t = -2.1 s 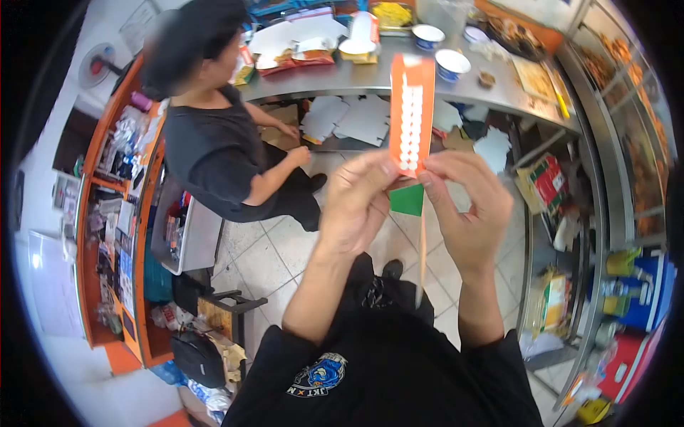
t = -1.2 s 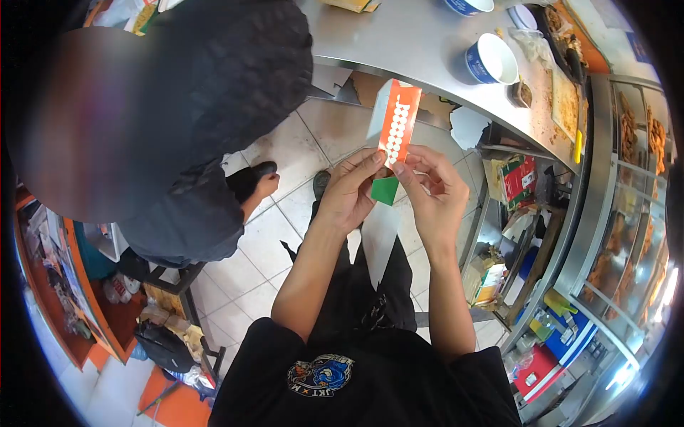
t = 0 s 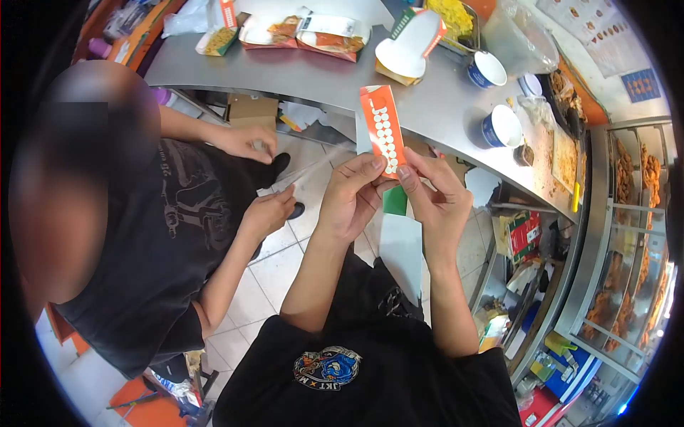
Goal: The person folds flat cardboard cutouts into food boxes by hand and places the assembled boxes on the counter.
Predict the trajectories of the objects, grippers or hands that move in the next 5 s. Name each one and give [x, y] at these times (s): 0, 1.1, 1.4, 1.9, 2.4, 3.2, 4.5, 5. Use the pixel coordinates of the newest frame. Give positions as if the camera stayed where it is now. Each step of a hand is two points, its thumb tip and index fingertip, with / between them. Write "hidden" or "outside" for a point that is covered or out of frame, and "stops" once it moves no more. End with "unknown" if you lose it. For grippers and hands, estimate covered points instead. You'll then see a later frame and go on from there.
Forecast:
orange, yellow and green cardboard box cutout: [392, 187] [370, 186] [380, 187] [400, 210] [398, 202] [434, 224] [390, 294] [387, 290]
left hand: [372, 161]/[388, 163] [350, 161]/[363, 153] [369, 162]/[373, 152] [393, 211]/[397, 194] [403, 208]/[409, 195] [394, 233]/[402, 223] [371, 327]/[369, 321] [372, 325]/[372, 321]
right hand: [404, 170]/[407, 150] [377, 171]/[382, 143] [387, 173]/[396, 147] [427, 172]/[445, 127] [427, 184]/[444, 153] [439, 169]/[439, 153] [383, 327]/[384, 321] [383, 322]/[387, 323]

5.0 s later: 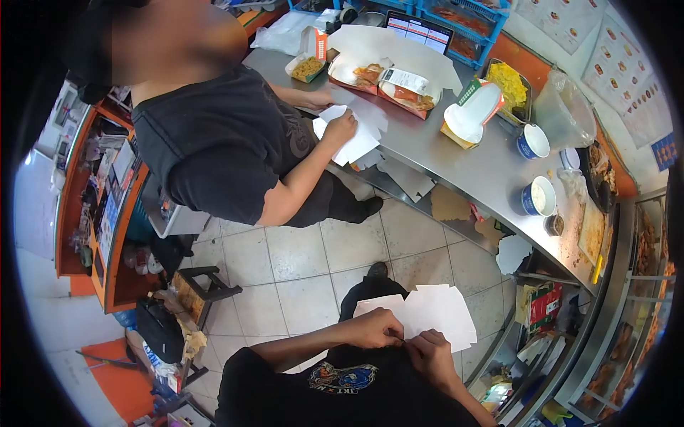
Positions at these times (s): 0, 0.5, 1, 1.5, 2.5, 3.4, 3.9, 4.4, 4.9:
orange, yellow and green cardboard box cutout: [420, 317] [416, 321] [415, 322] [420, 323] [401, 261] [393, 257] [397, 306] [406, 309] [422, 304]
left hand: [400, 345]/[400, 343] [397, 348]/[398, 345] [395, 352]/[396, 349] [398, 356]/[403, 354] [393, 261]/[392, 260] [393, 271]/[395, 267] [388, 321]/[392, 319] [392, 325]/[395, 323] [391, 328]/[392, 326]
right hand: [409, 346]/[413, 347] [409, 349]/[410, 344] [406, 352]/[407, 347] [411, 359]/[405, 355] [366, 162]/[365, 123] [404, 270]/[404, 264] [400, 325]/[399, 320] stops

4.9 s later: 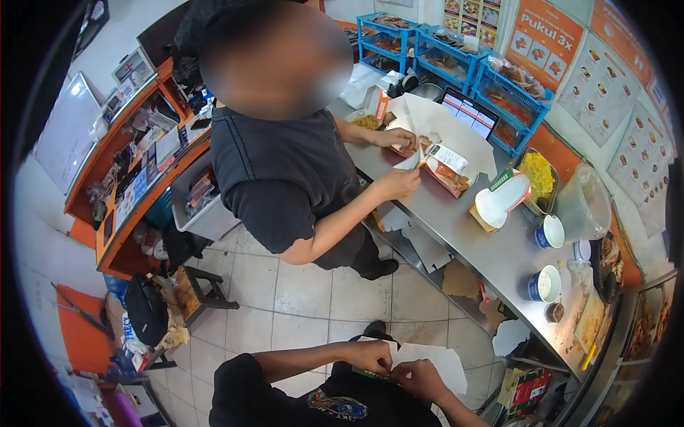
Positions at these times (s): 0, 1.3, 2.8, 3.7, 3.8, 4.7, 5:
orange, yellow and green cardboard box cutout: [417, 361] [414, 363] [470, 329] [496, 351] [500, 346] [512, 339] [516, 378]
left hand: [384, 376]/[384, 374] [382, 383]/[382, 379] [446, 352]/[457, 347] [473, 375]/[484, 368] [474, 376]/[487, 368] [485, 382]/[496, 376] [489, 402]/[496, 395]
right hand: [393, 378]/[395, 374] [391, 384]/[391, 381] [458, 365]/[474, 353] [471, 385]/[490, 378] [472, 385]/[491, 379] [478, 392]/[495, 386] outside

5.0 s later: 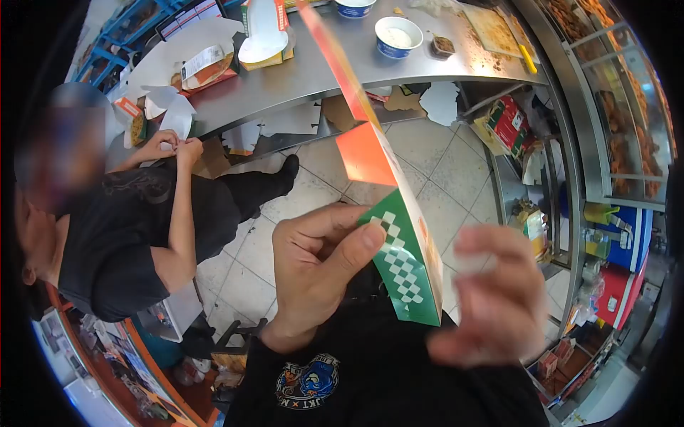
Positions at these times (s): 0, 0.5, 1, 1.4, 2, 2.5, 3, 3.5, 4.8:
orange, yellow and green cardboard box cutout: [383, 165] [570, 385] outside outside outside outside [509, 402] [319, 237] [286, 114]
left hand: [374, 242]/[383, 217] [516, 377]/[529, 355] [525, 422]/[536, 406] [520, 422]/[526, 408] outside/[516, 417] [510, 423]/[521, 407] [472, 400]/[486, 355] [346, 261]/[366, 242] [345, 232]/[330, 241]
right hand: [406, 328]/[440, 307] [522, 422]/[552, 419] [525, 411]/[548, 412] [520, 415]/[541, 420] [515, 420]/[537, 423] [514, 411]/[535, 413] [485, 373]/[491, 380] [414, 290]/[411, 282] [299, 104]/[302, 103]

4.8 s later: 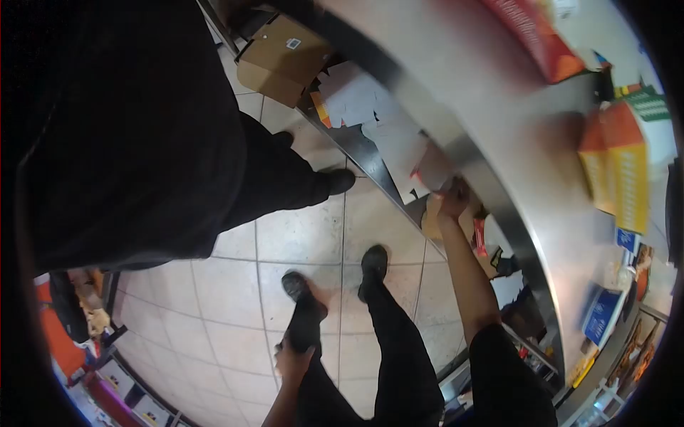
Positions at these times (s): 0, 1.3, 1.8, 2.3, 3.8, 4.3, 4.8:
orange, yellow and green cardboard box cutout: [430, 165] [421, 119] [421, 119] [421, 119] hidden hidden hidden
left hand: [315, 351]/[288, 335] [311, 345]/[282, 337] [309, 344]/[280, 337] [309, 338]/[280, 330] unknown
right hand: [455, 179]/[454, 178] [348, 128]/[347, 111] [359, 125]/[353, 112] [364, 115]/[359, 111] unknown

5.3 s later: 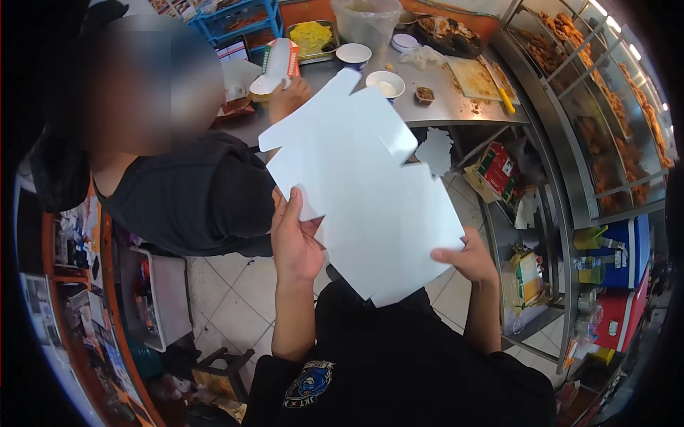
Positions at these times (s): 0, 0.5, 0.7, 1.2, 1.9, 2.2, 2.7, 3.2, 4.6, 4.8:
orange, yellow and green cardboard box cutout: [363, 192] [470, 214] [461, 196] [520, 191] [525, 182] [524, 203] [515, 207] [513, 200] [475, 204] [476, 200]
left hand: [292, 190]/[303, 179] [446, 238]/[453, 229] [447, 202]/[443, 191] [498, 213]/[485, 189] [505, 219]/[503, 206] [519, 234]/[514, 217] [518, 242]/[492, 216] [523, 236]/[491, 202] [471, 227]/[469, 216] [471, 223]/[465, 214]
right hand: [433, 257]/[430, 236] [479, 187]/[457, 198] [504, 210]/[482, 184] [482, 241]/[497, 213] [522, 242]/[535, 222] [526, 242]/[535, 218] [530, 232]/[531, 211] [516, 225]/[524, 211] [492, 223]/[494, 215] [489, 222]/[494, 217]

